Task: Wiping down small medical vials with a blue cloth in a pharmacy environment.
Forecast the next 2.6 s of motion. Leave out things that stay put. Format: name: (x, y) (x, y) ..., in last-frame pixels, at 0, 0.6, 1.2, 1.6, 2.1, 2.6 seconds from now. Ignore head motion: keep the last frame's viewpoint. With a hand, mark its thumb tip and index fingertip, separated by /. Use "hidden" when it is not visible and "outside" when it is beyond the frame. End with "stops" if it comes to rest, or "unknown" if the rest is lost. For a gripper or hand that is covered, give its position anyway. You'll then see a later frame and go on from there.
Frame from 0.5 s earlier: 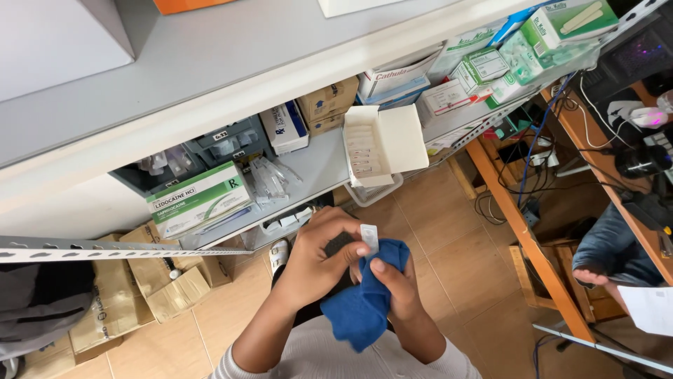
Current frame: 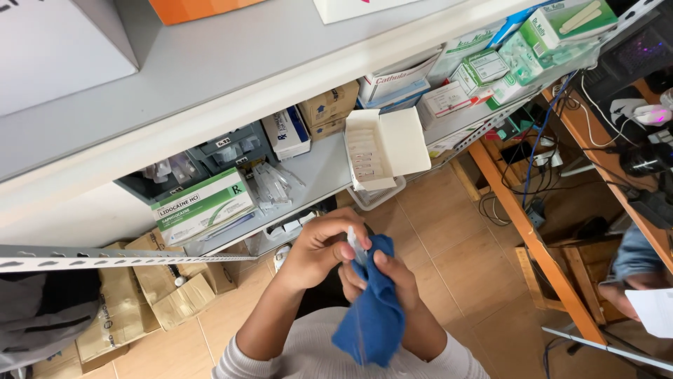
blue cloth: (373, 303) (358, 248) (352, 230) (397, 212) (395, 214) (365, 201)
small clear plastic vial: (356, 246) (364, 246) (345, 203) (359, 150) hidden hidden
left hand: (354, 251)/(364, 244) (360, 248)/(363, 231) (339, 201)/(354, 190) (362, 152)/(363, 142) (368, 174)/(368, 169) (300, 179)/(299, 174)
right hand: (382, 252)/(353, 260) (363, 214)/(358, 219) (352, 211)/(363, 195) (402, 194)/(409, 187) (398, 195)/(404, 190) (366, 192)/(379, 173)

